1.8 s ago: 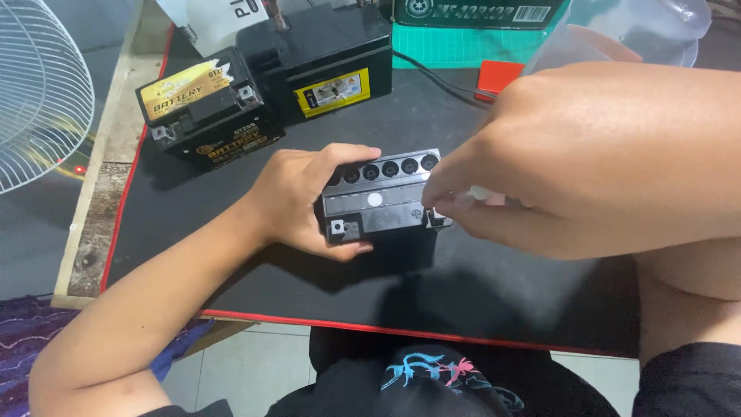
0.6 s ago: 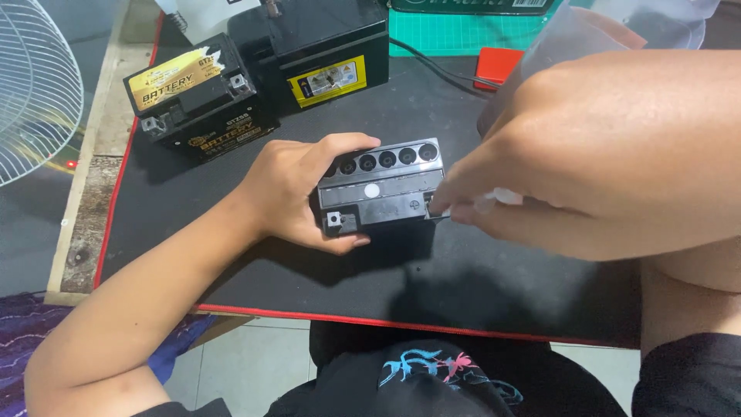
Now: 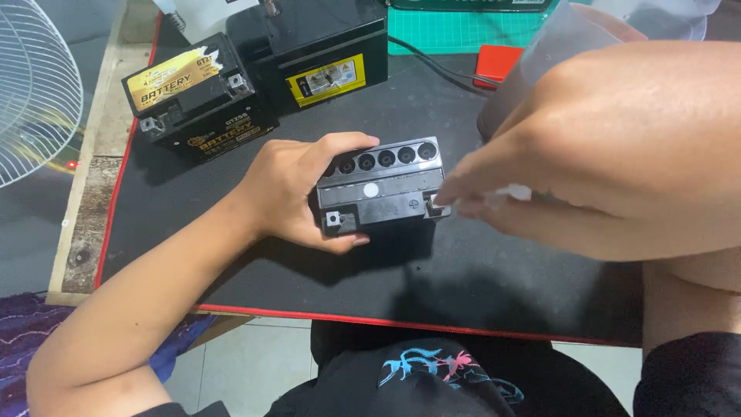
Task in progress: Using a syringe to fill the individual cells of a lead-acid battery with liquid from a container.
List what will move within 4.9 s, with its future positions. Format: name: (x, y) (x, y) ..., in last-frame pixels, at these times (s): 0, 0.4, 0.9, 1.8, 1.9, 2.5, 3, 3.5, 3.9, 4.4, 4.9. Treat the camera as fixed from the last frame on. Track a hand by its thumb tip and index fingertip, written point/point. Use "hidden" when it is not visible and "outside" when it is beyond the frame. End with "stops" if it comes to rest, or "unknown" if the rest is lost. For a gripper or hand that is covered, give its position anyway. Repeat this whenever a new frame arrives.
thin plastic syringe with needle: (498, 196) (489, 185) (482, 181) (514, 170) (515, 173) (485, 179) (477, 196) (470, 178) (470, 179) (473, 198) (474, 200)
right hand: (480, 204)/(458, 213) (475, 194)/(464, 200) (471, 189)/(452, 201) (496, 173)/(467, 194) (495, 183)/(466, 202) (476, 189)/(447, 197) (467, 204)/(453, 214) (461, 191)/(451, 205) (456, 195)/(461, 206) (454, 214)/(456, 217) (454, 217)/(475, 223)

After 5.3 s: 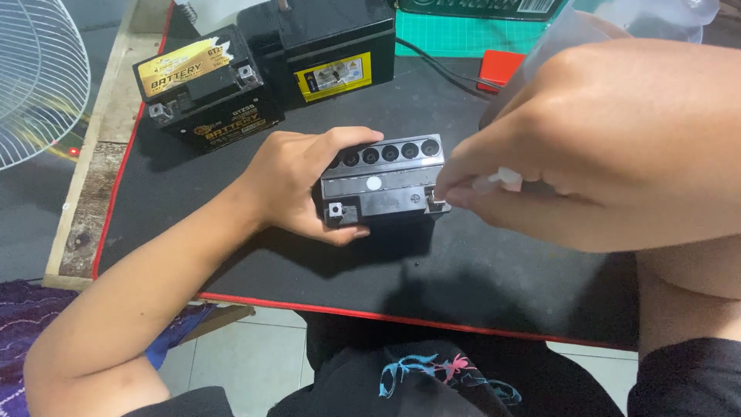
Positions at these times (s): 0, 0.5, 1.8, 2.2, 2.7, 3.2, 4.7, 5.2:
thin plastic syringe with needle: (485, 184) (471, 167) (484, 166) (488, 172) (485, 165) (485, 167) (484, 165) (482, 193)
right hand: (462, 198)/(456, 202) (457, 184)/(467, 201) (471, 177)/(459, 196) (479, 181)/(460, 200) (468, 179)/(456, 194) (470, 181)/(454, 196) (468, 179)/(452, 190) (471, 206)/(448, 217)

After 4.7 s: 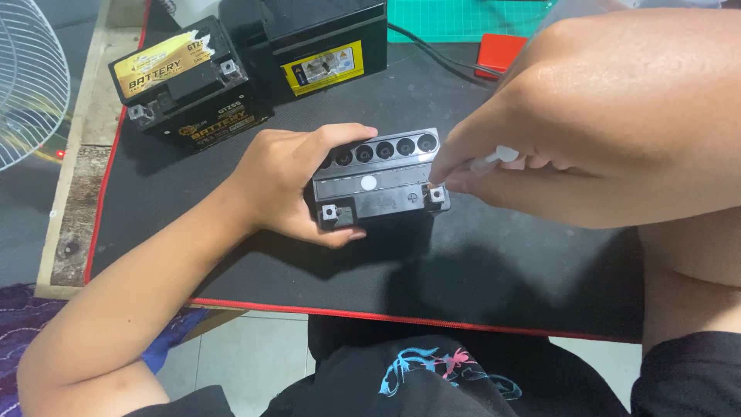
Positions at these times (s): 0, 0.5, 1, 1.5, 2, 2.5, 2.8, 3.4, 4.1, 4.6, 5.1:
small black battery with six open cells: (377, 182) (376, 183) (376, 183) (370, 185) (372, 182) (370, 177) (366, 176) (364, 175) (364, 178) (363, 177) (355, 178)
thin plastic syringe with needle: (483, 164) (481, 196) (500, 182) (411, 163) (449, 140) (463, 164) (452, 183) (439, 190) (436, 93) (421, 85) (438, 140)
left hand: (362, 231)/(366, 137) (361, 231)/(365, 137) (357, 233)/(359, 135) (357, 238)/(343, 120) (358, 236)/(343, 141) (352, 234)/(343, 133) (352, 234)/(341, 134) (353, 237)/(342, 137) (349, 234)/(348, 135) (344, 234)/(342, 142) (347, 234)/(342, 140)
right hand: (467, 181)/(449, 192) (469, 210)/(446, 220) (481, 236)/(432, 208) (440, 246)/(398, 174) (443, 207)/(431, 152) (434, 229)/(430, 169) (449, 291)/(433, 180) (488, 345)/(418, 188) (409, 108)/(366, 108) (421, 81)/(402, 126) (473, 203)/(422, 149)

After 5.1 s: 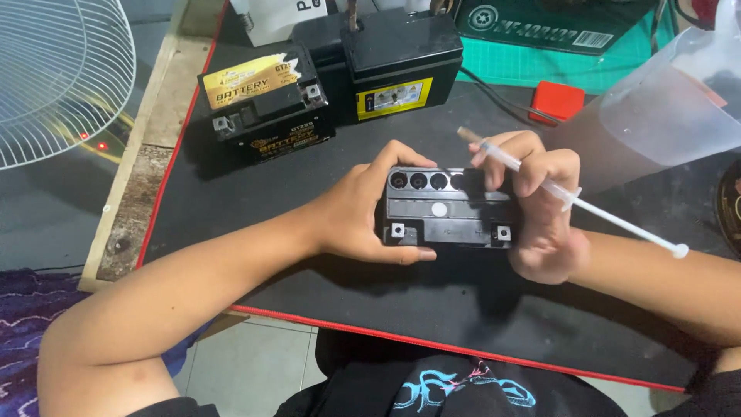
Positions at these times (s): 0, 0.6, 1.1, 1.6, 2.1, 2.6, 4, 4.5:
small black battery with six open cells: (447, 210) (447, 211) (447, 211) (445, 211) (440, 213) (439, 213) (432, 208) (434, 214)
thin plastic syringe with needle: (550, 188) (522, 202) (510, 198) (500, 191) (463, 189) (468, 185) (453, 226) (464, 215)
right hand: (589, 250)/(525, 192) (574, 330)/(499, 189) (572, 326)/(491, 199) (523, 341)/(484, 189) (466, 315)/(461, 205) (455, 256)/(473, 236) (472, 296)/(435, 238) (458, 264)/(447, 223)

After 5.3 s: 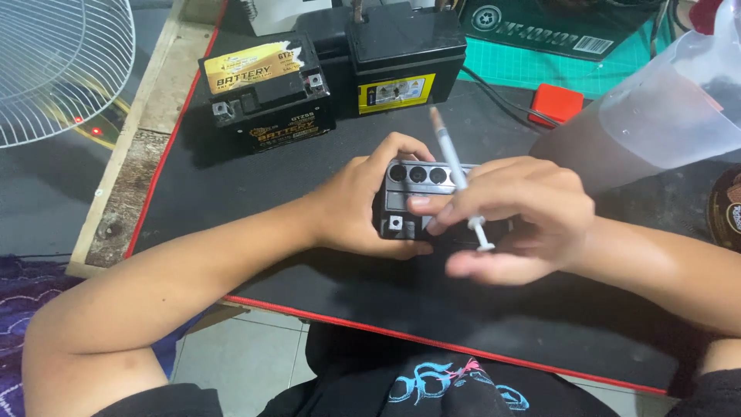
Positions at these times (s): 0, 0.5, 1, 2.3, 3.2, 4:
small black battery with six open cells: (433, 205) (446, 204) (447, 253) (440, 201) stops
thin plastic syringe with needle: (461, 183) (516, 155) (540, 247) (496, 203) stops
left hand: (426, 254)/(426, 163) (423, 253)/(427, 167) (420, 271)/(438, 233) (419, 254)/(428, 164) stops
right hand: (459, 254)/(445, 216) (564, 133)/(512, 175) (498, 267)/(549, 262) (487, 189)/(473, 204) (490, 195)/(477, 207) (491, 194)/(481, 209)

